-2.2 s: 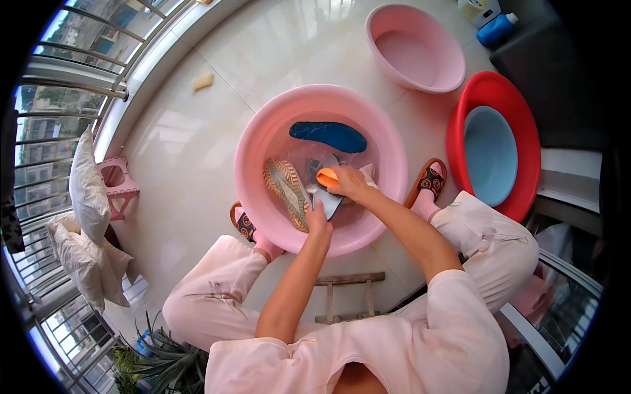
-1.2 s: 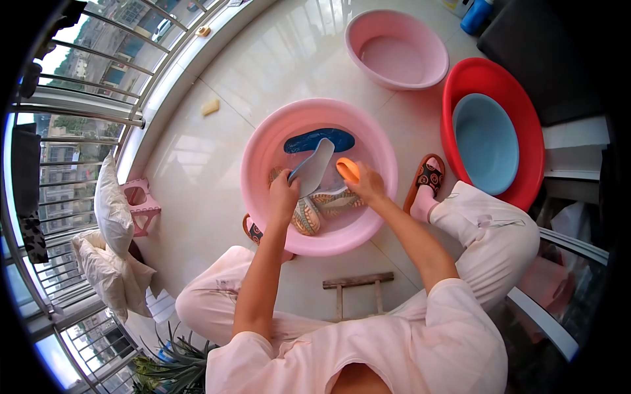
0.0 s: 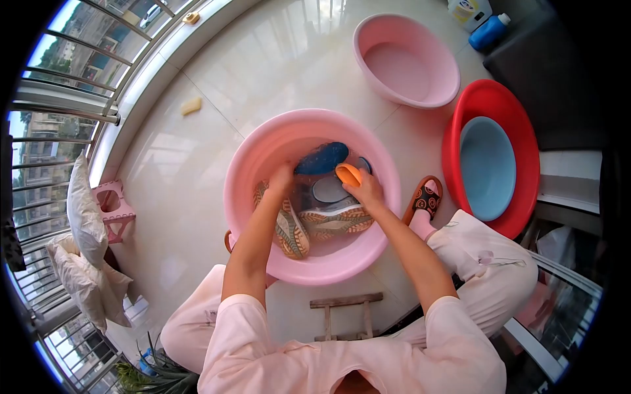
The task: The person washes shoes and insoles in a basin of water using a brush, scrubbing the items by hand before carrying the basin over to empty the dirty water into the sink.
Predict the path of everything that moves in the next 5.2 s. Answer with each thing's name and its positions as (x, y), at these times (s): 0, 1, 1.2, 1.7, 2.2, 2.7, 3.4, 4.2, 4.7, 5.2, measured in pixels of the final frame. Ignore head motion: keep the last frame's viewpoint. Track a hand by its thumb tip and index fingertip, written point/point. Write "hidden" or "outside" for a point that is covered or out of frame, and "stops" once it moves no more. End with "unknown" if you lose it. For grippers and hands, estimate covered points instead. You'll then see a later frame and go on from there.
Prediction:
orange scrub brush: (348, 175) (316, 198) (314, 182) (312, 203) (305, 199) (316, 182) (319, 188) (315, 214) stops
blue and gray insole: (335, 187) (335, 187) (335, 187) (335, 187) (335, 187) (335, 187) (335, 187) (318, 171) (309, 222) (308, 334)
blue and gray insole: (320, 160) (302, 171) (306, 172) (306, 177) (309, 183) (316, 219) (307, 229) (320, 167) (308, 182) (301, 208)
left hand: (296, 171)/(297, 165) (300, 190)/(316, 186) (303, 193)/(316, 186) (295, 192)/(315, 188) (314, 207)/(316, 205) (320, 241)/(324, 241) (313, 229)/(316, 228) (331, 184)/(322, 181) (313, 198)/(310, 159) (325, 220)/(318, 182)
right hand: (345, 185)/(358, 174) (316, 209)/(325, 194) (315, 191)/(325, 179) (313, 215)/(322, 200) (317, 208)/(314, 185) (326, 194)/(320, 175) (322, 195)/(325, 178) (332, 166)/(329, 161) (332, 168)/(325, 162) (320, 181)/(311, 168)

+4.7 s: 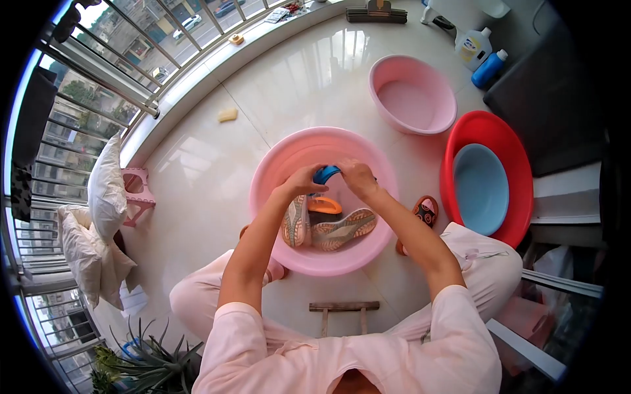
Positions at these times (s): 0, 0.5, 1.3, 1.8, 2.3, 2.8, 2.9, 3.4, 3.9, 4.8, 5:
blue and gray insole: (326, 174) (324, 208) (326, 200) (298, 215) (308, 302) hidden hidden hidden (326, 257) (329, 224) (329, 227)
blue and gray insole: (324, 173) (321, 165) (329, 175) (311, 173) (314, 227) hidden hidden hidden (336, 222) (332, 238) (333, 238)
left hand: (326, 193)/(327, 164) (335, 193)/(332, 169) (331, 195)/(324, 187) (320, 195)/(313, 192) (328, 244)/(319, 239) (324, 208)/(320, 201) (322, 206)/(318, 200) (323, 194)/(321, 190) (335, 238)/(331, 215) (335, 222)/(332, 226) (327, 233)/(320, 226)
right hand: (343, 170)/(338, 164) (334, 164)/(329, 157) (326, 157)/(333, 159) (332, 190)/(327, 167) (324, 213)/(309, 202) (326, 199)/(323, 196) (326, 199)/(323, 195) (330, 203)/(329, 190) (345, 230)/(340, 214) (342, 230)/(349, 223) (340, 232)/(345, 224)

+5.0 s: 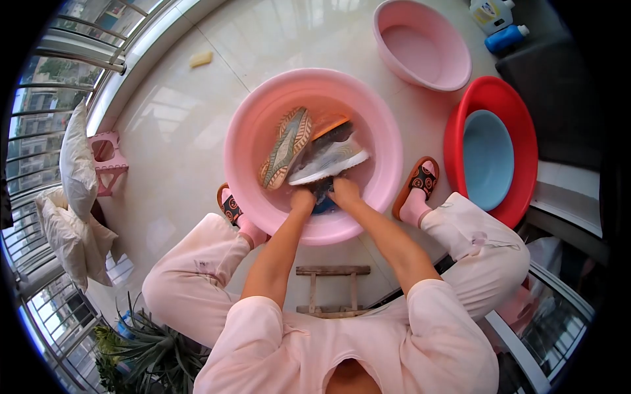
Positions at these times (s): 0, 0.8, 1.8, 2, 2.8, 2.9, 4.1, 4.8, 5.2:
blue and gray insole: (322, 196) (327, 177) (309, 184) (319, 163) (306, 145) (314, 176) (330, 188) (334, 204) (333, 192)
blue and gray insole: (322, 197) (326, 176) (309, 184) (319, 162) (306, 141) (314, 175) (330, 188) (334, 204) (333, 192)
left hand: (316, 191)/(307, 182) (337, 202)/(335, 169) (330, 197)/(326, 189) (325, 181)/(322, 167) (316, 166)/(313, 160) (321, 203)/(321, 196) (325, 189)/(326, 181) (328, 190)/(326, 182) (324, 184)/(326, 176)
right hand: (331, 192)/(338, 182) (329, 165)/(338, 151) (325, 163)/(317, 155) (328, 154)/(328, 150) (335, 170)/(318, 151) (333, 183)/(311, 169) (329, 205)/(336, 200) (319, 218)/(331, 216) (327, 215)/(333, 201)

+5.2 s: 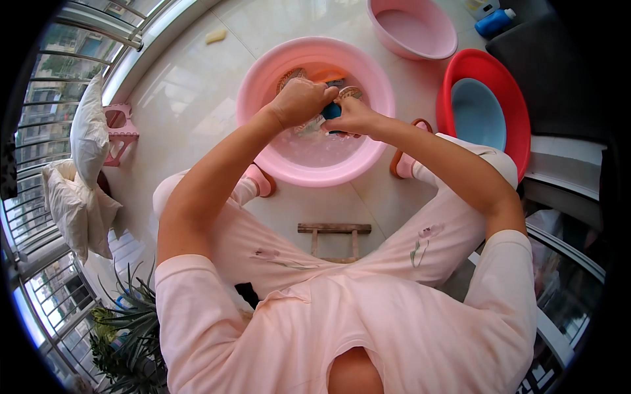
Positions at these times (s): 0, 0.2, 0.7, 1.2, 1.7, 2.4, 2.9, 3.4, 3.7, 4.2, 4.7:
blue and gray insole: (331, 110) (333, 103) (325, 112) (323, 107) (322, 147) (331, 148) (325, 135) (332, 151) (330, 153) (329, 141) (328, 104)
blue and gray insole: (331, 110) (333, 103) (313, 109) (307, 106) (320, 148) (330, 148) (324, 135) (332, 151) (330, 153) (328, 139) (327, 104)
left hand: (324, 104)/(325, 97) (325, 119)/(324, 92) (317, 114)/(314, 106) (310, 115)/(311, 112) (321, 149)/(310, 127) (312, 152)/(310, 145) (322, 151)/(320, 143) (313, 151)/(309, 150) (309, 151)/(307, 150) (325, 129)/(336, 135) (325, 100)/(331, 94)
right hand: (327, 128)/(332, 119) (341, 119)/(340, 89) (340, 127)/(336, 90) (334, 112)/(325, 93) (341, 134)/(337, 132) (346, 132)/(342, 130) (341, 125)/(341, 123) (347, 143)/(347, 137) (347, 138)/(344, 137) (336, 130)/(336, 126) (326, 83)/(329, 68)

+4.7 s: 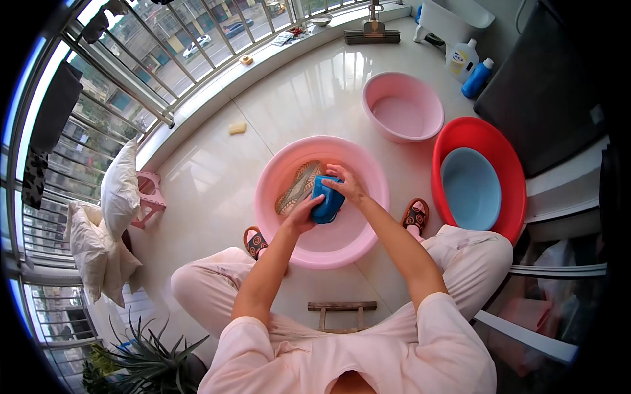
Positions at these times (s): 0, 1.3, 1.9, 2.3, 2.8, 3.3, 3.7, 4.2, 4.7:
blue and gray insole: (327, 198) (302, 199) (322, 182) (313, 173) (308, 217) (324, 191) (327, 194) stops
blue and gray insole: (326, 198) (303, 198) (322, 182) (313, 171) (308, 217) (324, 191) (327, 194) stops
left hand: (323, 195)/(330, 190) (314, 209)/(311, 211) (322, 187)/(318, 175) (317, 186)/(314, 182) (320, 228)/(321, 228) (326, 199)/(322, 190) (320, 191)/(321, 188) stops
right hand: (325, 180)/(328, 166) (318, 194)/(299, 184) (322, 189)/(321, 181) (328, 178)/(318, 152) (317, 203)/(311, 197) (330, 195)/(331, 190) (321, 208)/(325, 205) (315, 211)/(325, 212) (314, 209)/(324, 211)

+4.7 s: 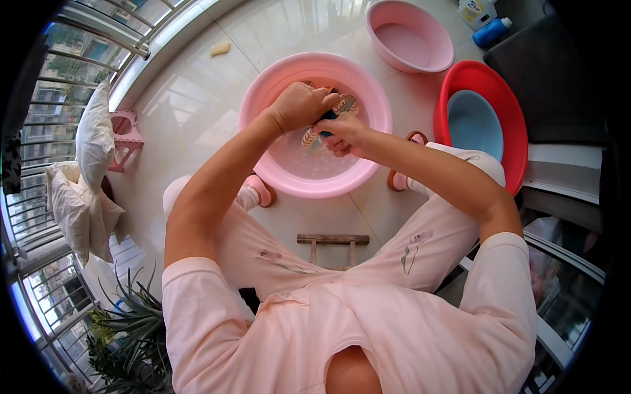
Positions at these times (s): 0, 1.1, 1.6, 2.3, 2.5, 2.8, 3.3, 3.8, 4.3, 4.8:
orange scrub brush: (326, 93) (326, 93) (326, 93) (326, 93) (326, 93) (326, 93) (330, 99) (326, 97) (327, 114) (316, 133)
blue and gray insole: (328, 117) (310, 120) (309, 102) (425, 22) (424, 36) stops
blue and gray insole: (328, 117) (298, 120) (297, 104) (426, 25) (417, 41) stops
gray sneaker with patterned sole: (319, 132) (319, 132) (319, 132) (319, 132) (338, 105) (336, 99) (333, 113) (328, 125) (331, 122) (335, 119)
left hand: (323, 113)/(327, 103) (313, 125)/(310, 120) (303, 114)/(306, 106) (319, 143)/(309, 123) (322, 146)/(317, 127) (315, 144)/(319, 137) (312, 150)/(305, 139) (304, 150)/(304, 159) (312, 150)/(306, 145) (317, 155)/(308, 140)
right hand: (314, 129)/(326, 132) (323, 122)/(322, 106) (329, 105)/(330, 95) (437, 31)/(444, 22) (370, 73)/(370, 61) (329, 102)/(327, 84) (335, 118)/(338, 105) (334, 115)/(333, 97) (329, 139)/(336, 116) (322, 152)/(328, 132)

